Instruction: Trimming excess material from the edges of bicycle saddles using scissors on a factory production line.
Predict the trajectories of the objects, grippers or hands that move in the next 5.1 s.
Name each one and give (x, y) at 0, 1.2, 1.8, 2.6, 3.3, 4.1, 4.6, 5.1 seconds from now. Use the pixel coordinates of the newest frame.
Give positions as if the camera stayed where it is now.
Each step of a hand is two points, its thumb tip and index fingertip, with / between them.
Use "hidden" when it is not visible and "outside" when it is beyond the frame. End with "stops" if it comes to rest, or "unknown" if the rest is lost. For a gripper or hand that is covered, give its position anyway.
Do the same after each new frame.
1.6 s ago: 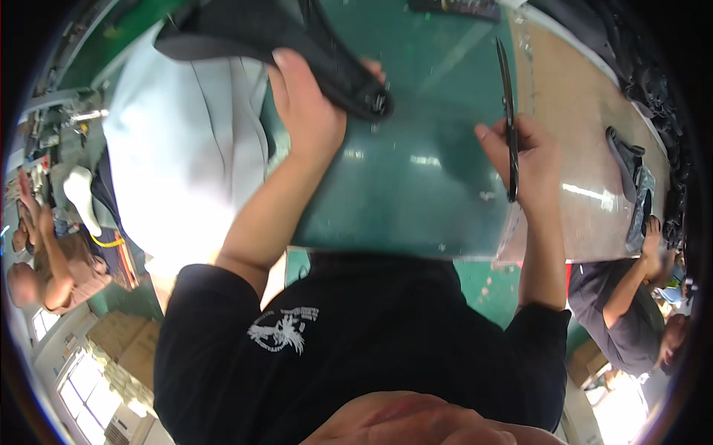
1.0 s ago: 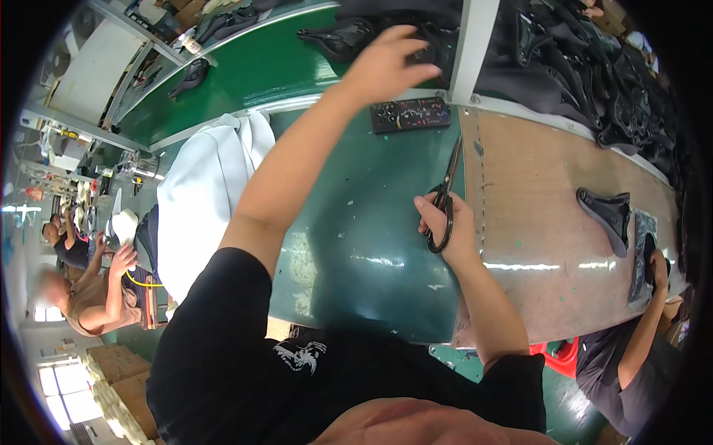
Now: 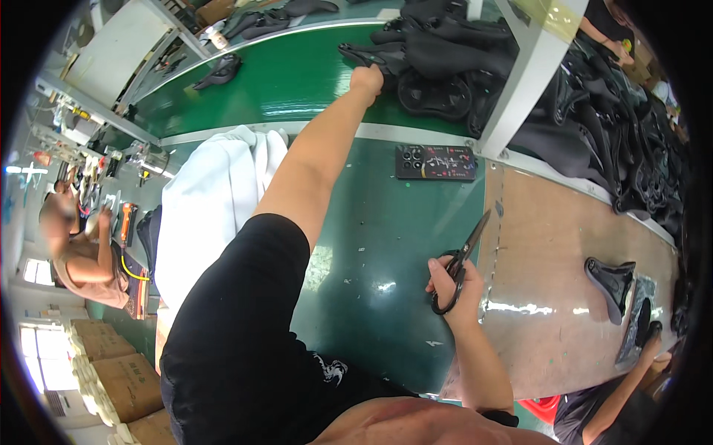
black-handled scissors: (459, 261) (455, 346) (448, 343) (450, 349) (456, 333) (461, 334) (477, 339) (455, 308)
black bicycle saddle: (379, 58) (346, 318) (341, 330) (323, 306) (324, 304) (327, 300) (337, 293) (342, 295)
left hand: (374, 65)/(373, 78) (396, 320)/(405, 318) (402, 304)/(401, 303) (416, 269)/(420, 266) (419, 269)/(423, 266) (415, 290)/(418, 285) (400, 310)/(404, 300) (399, 295)/(398, 290)
right hand: (430, 261)/(434, 267) (461, 353)/(475, 352) (457, 354)/(469, 353) (448, 357)/(463, 356) (460, 341)/(472, 340) (467, 344)/(478, 339) (484, 352)/(494, 345) (468, 315)/(475, 307)

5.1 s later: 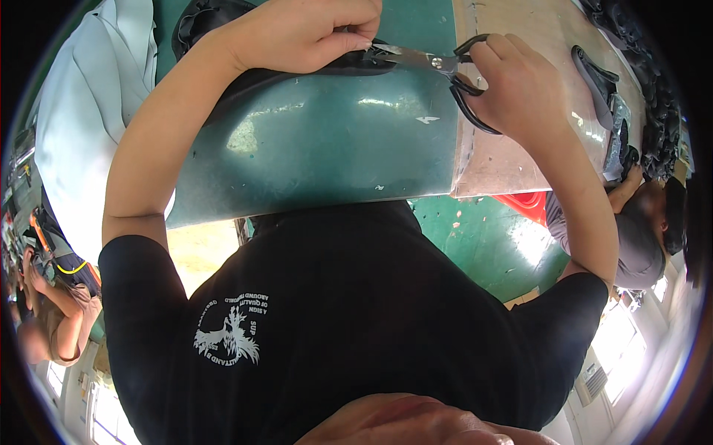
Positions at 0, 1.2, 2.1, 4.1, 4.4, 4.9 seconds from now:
black-handled scissors: (444, 65) (478, 45) (494, 3) (507, 6) stops
black bicycle saddle: (267, 50) (255, 37) (257, 50) hidden hidden hidden
left hand: (363, 45)/(360, 36) (370, 59)/(375, 44) (441, 168)/(455, 163) unknown
right hand: (465, 75)/(476, 60) (480, 62)/(496, 68) outside/(473, 15) outside/(476, 8) stops

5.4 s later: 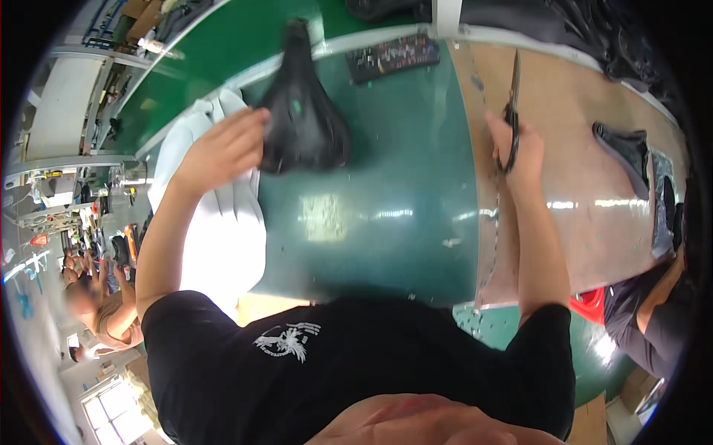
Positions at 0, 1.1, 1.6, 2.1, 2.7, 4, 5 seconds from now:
black-handled scissors: (513, 113) (471, 225) (464, 231) (463, 229) (466, 226) (453, 214) (457, 203)
black bicycle saddle: (301, 113) (323, 195) (323, 196) (324, 195) (323, 198) (324, 193) (325, 201)
left hand: (248, 152)/(250, 148) (389, 216)/(396, 207) (386, 216)/(390, 212) (382, 215)/(383, 210) (389, 228)/(383, 220) (394, 220)/(390, 215) (379, 217)/(376, 213)
right hand: (486, 113)/(491, 129) (486, 235)/(499, 230) (483, 243)/(495, 237) (484, 242)/(494, 231) (489, 239)/(497, 226) (477, 229)/(484, 213) (480, 216)/(490, 201)

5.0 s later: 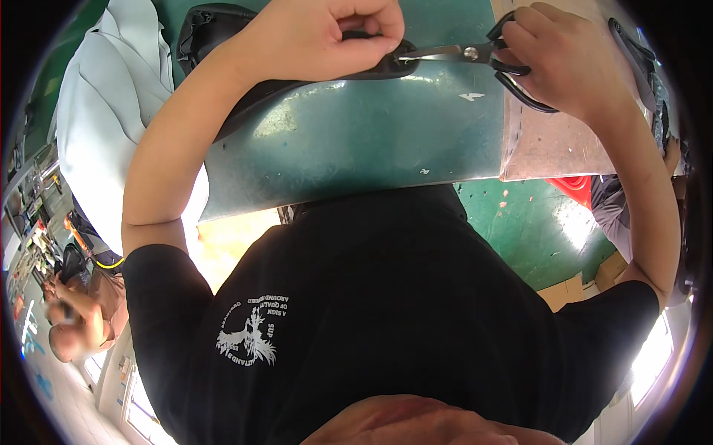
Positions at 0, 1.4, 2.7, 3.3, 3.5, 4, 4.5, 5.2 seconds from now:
black-handled scissors: (479, 53) (485, 68) (489, 61) (541, 57) (562, 14) outside outside hidden
black bicycle saddle: (278, 58) (279, 65) (292, 75) (260, 51) (262, 59) hidden hidden hidden
left hand: (385, 56)/(382, 48) (395, 57)/(388, 45) (408, 11)/(392, 7) (389, 69)/(388, 44) (392, 100)/(413, 57) unknown
right hand: (511, 74)/(527, 57) (511, 77)/(513, 54) (503, 62)/(522, 62) (545, 76)/(564, 71) (531, 6)/(550, 32) outside outside unknown

